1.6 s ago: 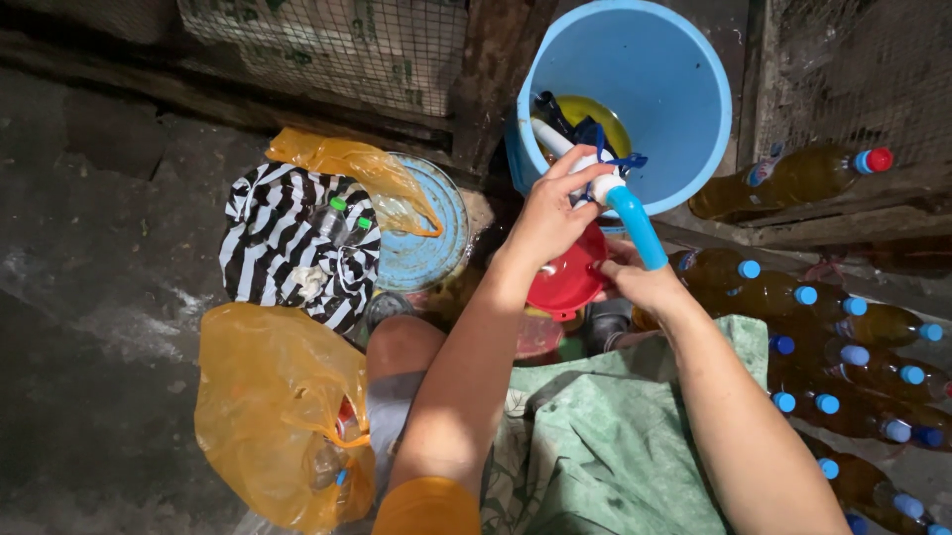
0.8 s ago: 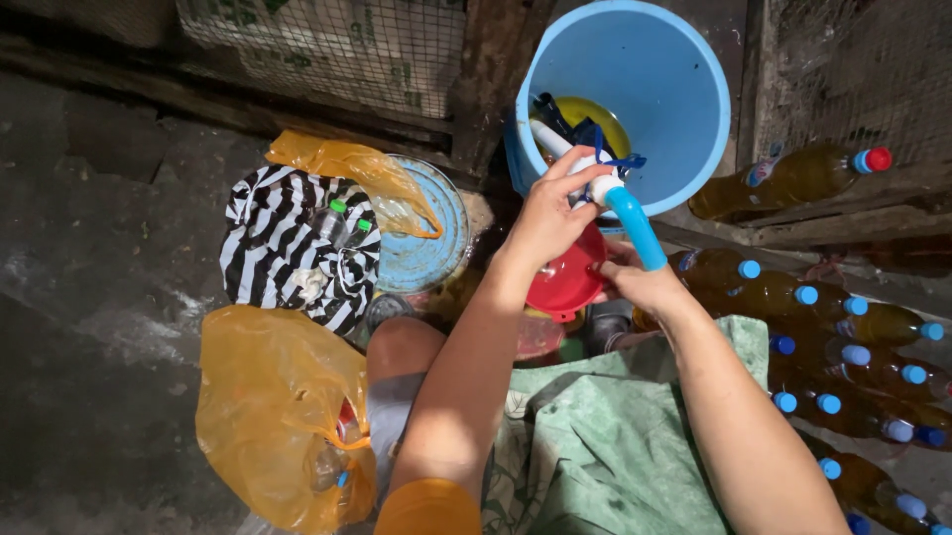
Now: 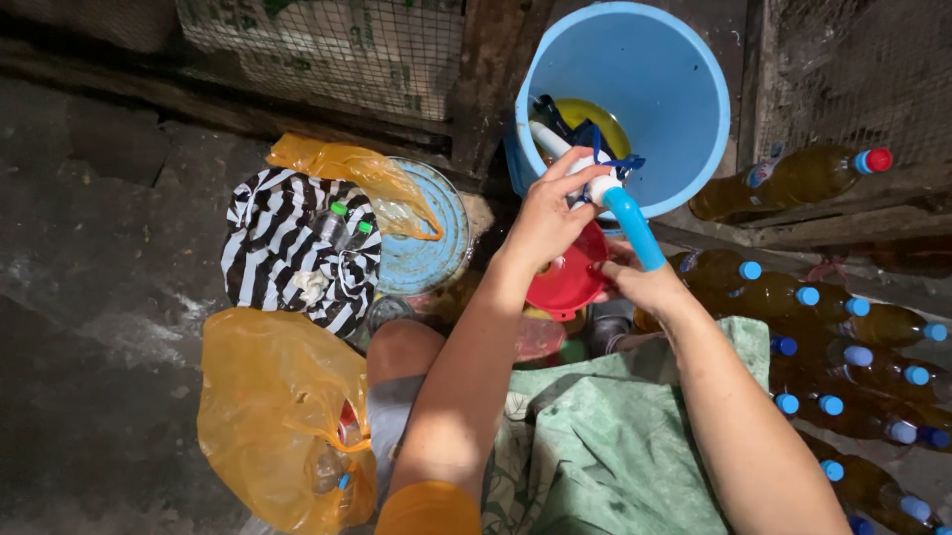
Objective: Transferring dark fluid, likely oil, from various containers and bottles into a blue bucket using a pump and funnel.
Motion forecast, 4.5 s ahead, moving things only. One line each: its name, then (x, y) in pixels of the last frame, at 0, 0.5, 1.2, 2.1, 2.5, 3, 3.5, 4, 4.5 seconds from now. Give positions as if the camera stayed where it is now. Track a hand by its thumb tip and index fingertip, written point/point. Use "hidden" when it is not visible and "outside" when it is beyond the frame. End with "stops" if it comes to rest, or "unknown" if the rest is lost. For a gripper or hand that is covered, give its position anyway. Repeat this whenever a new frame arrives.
right hand: (597, 263)/(587, 245) (598, 266)/(591, 244) (598, 264)/(594, 242) (671, 228)/(671, 209) (608, 223)/(619, 188) (642, 257)/(654, 216) (659, 273)/(675, 230) (636, 244)/(646, 210) (614, 224)/(623, 194)

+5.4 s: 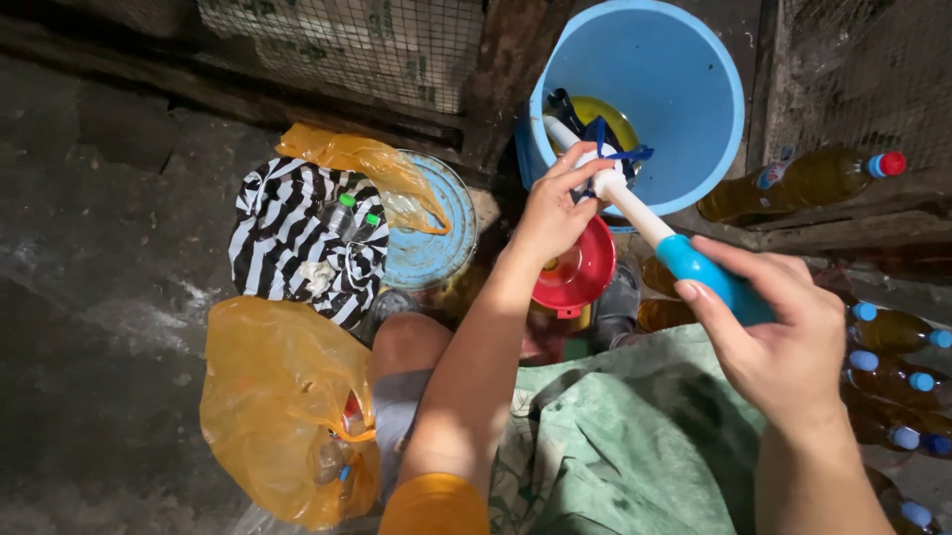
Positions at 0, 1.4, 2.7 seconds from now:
right hand: (683, 286)/(705, 242) (627, 224)/(639, 195) (695, 298)/(721, 264)

